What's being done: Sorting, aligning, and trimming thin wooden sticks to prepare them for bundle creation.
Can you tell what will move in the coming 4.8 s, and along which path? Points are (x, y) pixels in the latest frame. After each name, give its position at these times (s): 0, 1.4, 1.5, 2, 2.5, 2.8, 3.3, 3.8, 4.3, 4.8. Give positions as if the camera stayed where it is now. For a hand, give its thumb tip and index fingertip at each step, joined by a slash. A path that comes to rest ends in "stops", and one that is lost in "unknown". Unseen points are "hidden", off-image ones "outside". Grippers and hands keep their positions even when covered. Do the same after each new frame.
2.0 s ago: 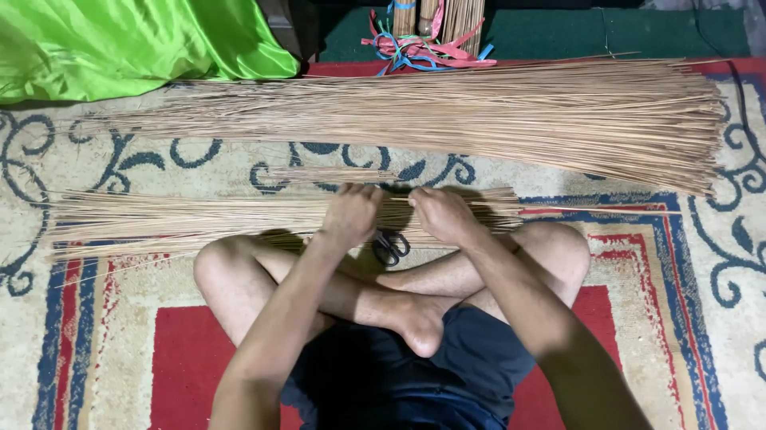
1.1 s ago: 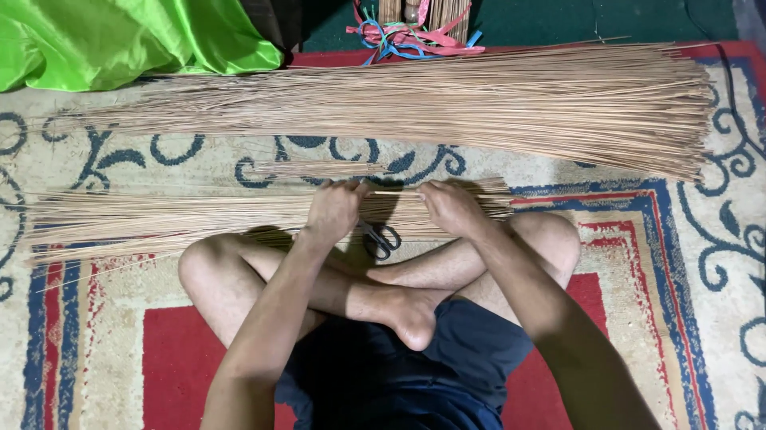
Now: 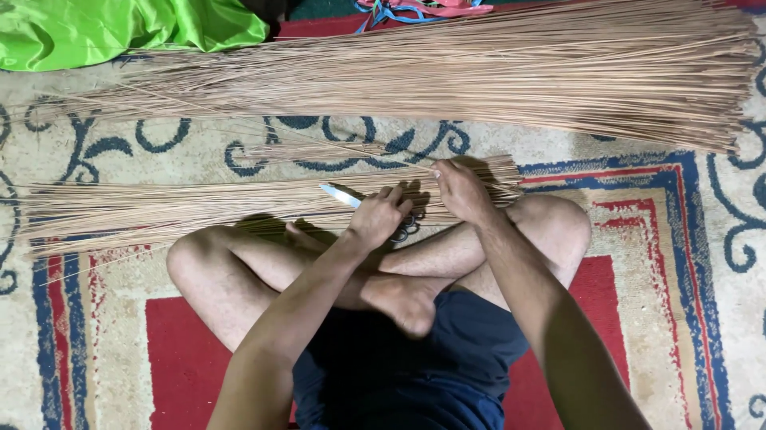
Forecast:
black-handled scissors: (373, 210) (400, 235) stops
smaller bundle of thin sticks: (269, 207) (269, 207) (269, 207) (256, 199) (259, 203) (261, 205) (257, 198) (250, 205) stops
left hand: (402, 209)/(402, 207) (336, 203)/(347, 201) (335, 202)/(345, 198) (348, 229)/(353, 173) (348, 226)/(348, 175) (348, 215)/(349, 179) (351, 213)/(355, 176) (320, 130)/(317, 122) (299, 74)/(295, 68) (286, 59)/(283, 49)
right hand: (439, 178)/(432, 176) (421, 197)/(421, 196) (421, 196)/(421, 194) (429, 210)/(428, 175) (440, 224)/(424, 164) (439, 214)/(426, 171) (434, 213)/(426, 163) (390, 126)/(389, 116) (354, 74)/(352, 65) (349, 55)/(348, 48)

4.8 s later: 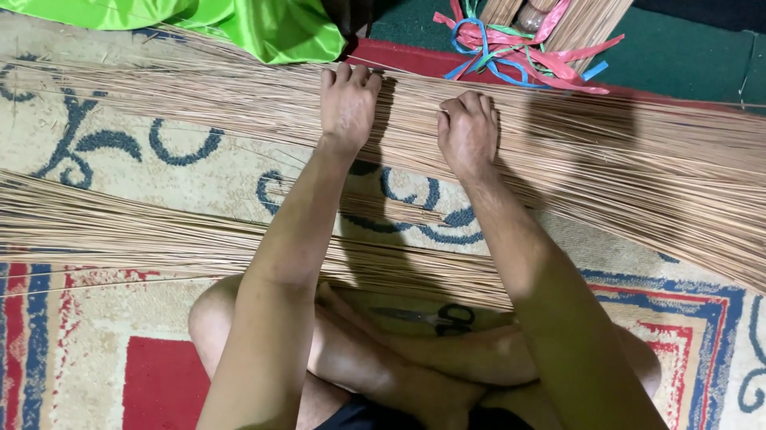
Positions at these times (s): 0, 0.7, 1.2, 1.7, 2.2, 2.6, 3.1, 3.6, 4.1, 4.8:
pair of thin wooden sticks: hidden (437, 165) (445, 218) (448, 231) (447, 241) (371, 237) (367, 250) (368, 249) (367, 248) (406, 260)
left hand: (364, 96)/(365, 84) (419, 177)/(424, 171) (364, 216)/(361, 211) (404, 231)/(399, 233) (433, 252)/(435, 252) (357, 236)/(352, 231) (437, 257)/(446, 257) (450, 256)/(459, 253) (451, 258)/(458, 255) (489, 270)/(494, 269)
right hand: (443, 116)/(444, 107) (443, 181)/(443, 180) (524, 224)/(523, 218) (497, 237)/(495, 232) (453, 252)/(451, 246) (525, 270)/(523, 262) (554, 296)/(546, 292) (557, 280)/(557, 273) (560, 283)/(558, 276) (608, 282)/(612, 266)

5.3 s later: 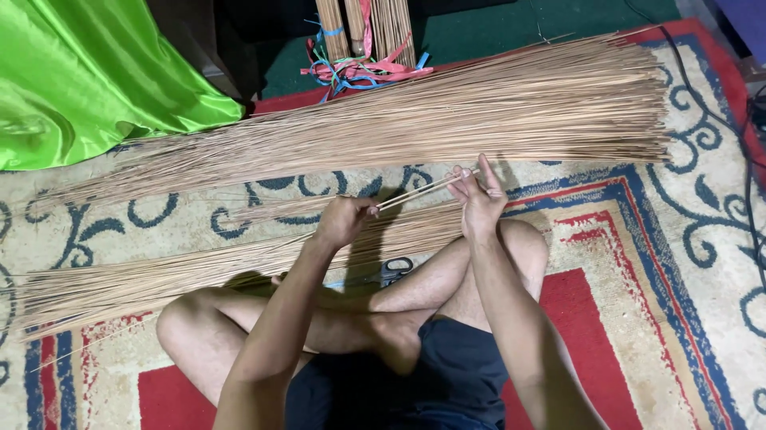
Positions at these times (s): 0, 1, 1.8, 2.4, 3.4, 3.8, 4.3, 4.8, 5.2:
pair of thin wooden sticks: (311, 232) (303, 226) (302, 232) (325, 227) (377, 218) (399, 218) (424, 221) (469, 208) (470, 211)
left hand: (373, 209)/(380, 208) (361, 210)/(365, 221) (363, 229)/(365, 226) (359, 230)/(362, 227) (322, 238)/(326, 231) (340, 237)/(344, 234) (352, 238)/(356, 233) (322, 235)/(326, 235) (331, 234)/(335, 235)
right hand: (463, 172)/(475, 157) (473, 173)/(486, 162) (410, 219)/(405, 218) (389, 222)/(386, 221) (425, 219)/(425, 217) (400, 226)/(394, 226) (386, 231)/(382, 230) (411, 226)/(406, 226) (406, 228)/(401, 227)

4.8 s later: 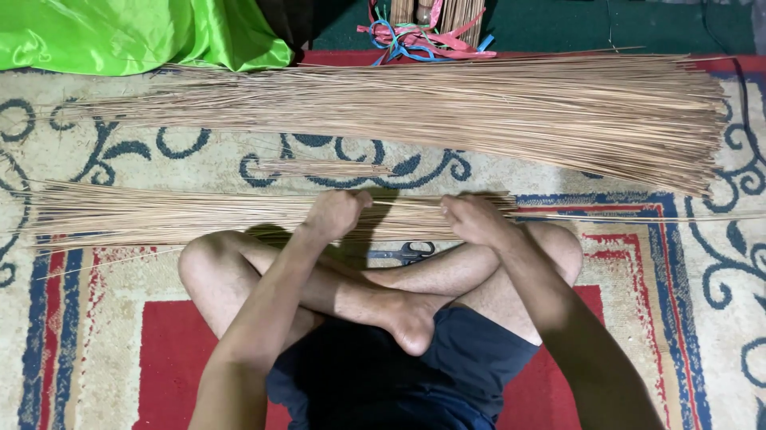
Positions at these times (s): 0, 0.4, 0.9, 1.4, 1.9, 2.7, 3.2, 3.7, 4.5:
black-handled scissors: (405, 253) (405, 253) (405, 253) (405, 253) (405, 253) (402, 251) (405, 253) (423, 251) (399, 182)
pair of thin wooden sticks: (515, 211) (516, 215) (529, 227) (534, 226) (532, 230) (527, 228) (530, 228) (526, 231) (497, 230)
left hand: (357, 208)/(359, 209) (367, 209)/(369, 210) (364, 204)/(370, 193) (378, 195)/(381, 179) (366, 197)/(371, 185) (346, 193)/(352, 181) (350, 191)/(356, 180) (348, 187)/(356, 178) (364, 196)/(369, 185)
right hand: (451, 217)/(446, 216) (445, 218)/(439, 216) (419, 215)/(411, 214) (401, 205)/(398, 212) (398, 207)/(397, 219) (424, 257)/(421, 243) (421, 256)/(419, 243) (434, 253)/(437, 251) (417, 202)/(436, 190)

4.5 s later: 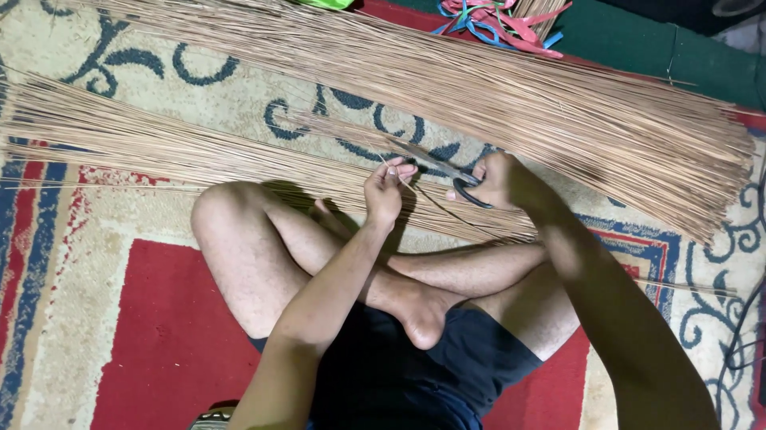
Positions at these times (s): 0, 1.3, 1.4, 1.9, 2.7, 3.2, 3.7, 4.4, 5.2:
black-handled scissors: (449, 173) (429, 160) (429, 161) (430, 161) (415, 165) (457, 188) (404, 214) (410, 229) (410, 229)
pair of thin wooden sticks: (521, 245) (484, 239) (484, 240) (483, 241) (483, 236) (510, 226) (525, 234) (520, 244) (464, 194)
left hand: (390, 168)/(400, 158) (404, 174)/(416, 167) (404, 174)/(416, 167) (405, 174)/(419, 172) (394, 177)/(406, 175) (374, 158)/(384, 154) (365, 151)/(373, 140) (340, 147)/(349, 135) (368, 165)/(363, 166)
right hand: (459, 199)/(477, 190) (455, 170)/(469, 176) (455, 171)/(470, 176) (458, 169)/(468, 172) (434, 171)/(441, 158) (466, 210)/(491, 209) (404, 227)/(422, 215) (458, 215)/(450, 212) (479, 207)/(475, 204)

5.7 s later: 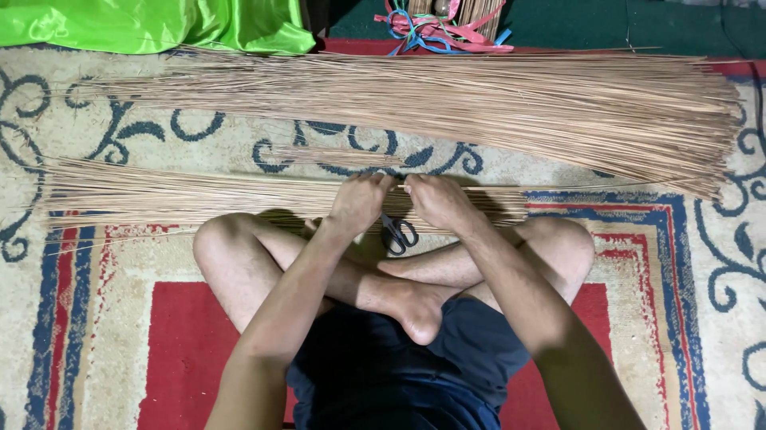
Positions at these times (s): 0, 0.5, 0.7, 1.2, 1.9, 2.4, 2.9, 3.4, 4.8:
black-handled scissors: (394, 229) (394, 229) (394, 229) (394, 229) (394, 229) (394, 229) (372, 225) (405, 243) (411, 249)
pair of thin wooden sticks: (401, 184) (396, 189) (378, 190) (322, 186) (308, 195) (303, 195) (302, 195) hidden hidden
left hand: (377, 190)/(384, 188) (354, 189)/(355, 189) (384, 196)/(388, 195) (353, 191)/(355, 189) (352, 204)/(356, 207) (371, 189)/(371, 194) (368, 188)/(376, 194) (378, 201)/(381, 206) (373, 210)/(380, 206)
right hand: (417, 194)/(410, 188) (441, 197)/(433, 194) (416, 202)/(411, 197) (441, 193)/(437, 190) (452, 203)/(450, 208) (417, 237)/(424, 229) (379, 240)/(388, 231) (422, 210)/(427, 197) (469, 214)/(469, 207)

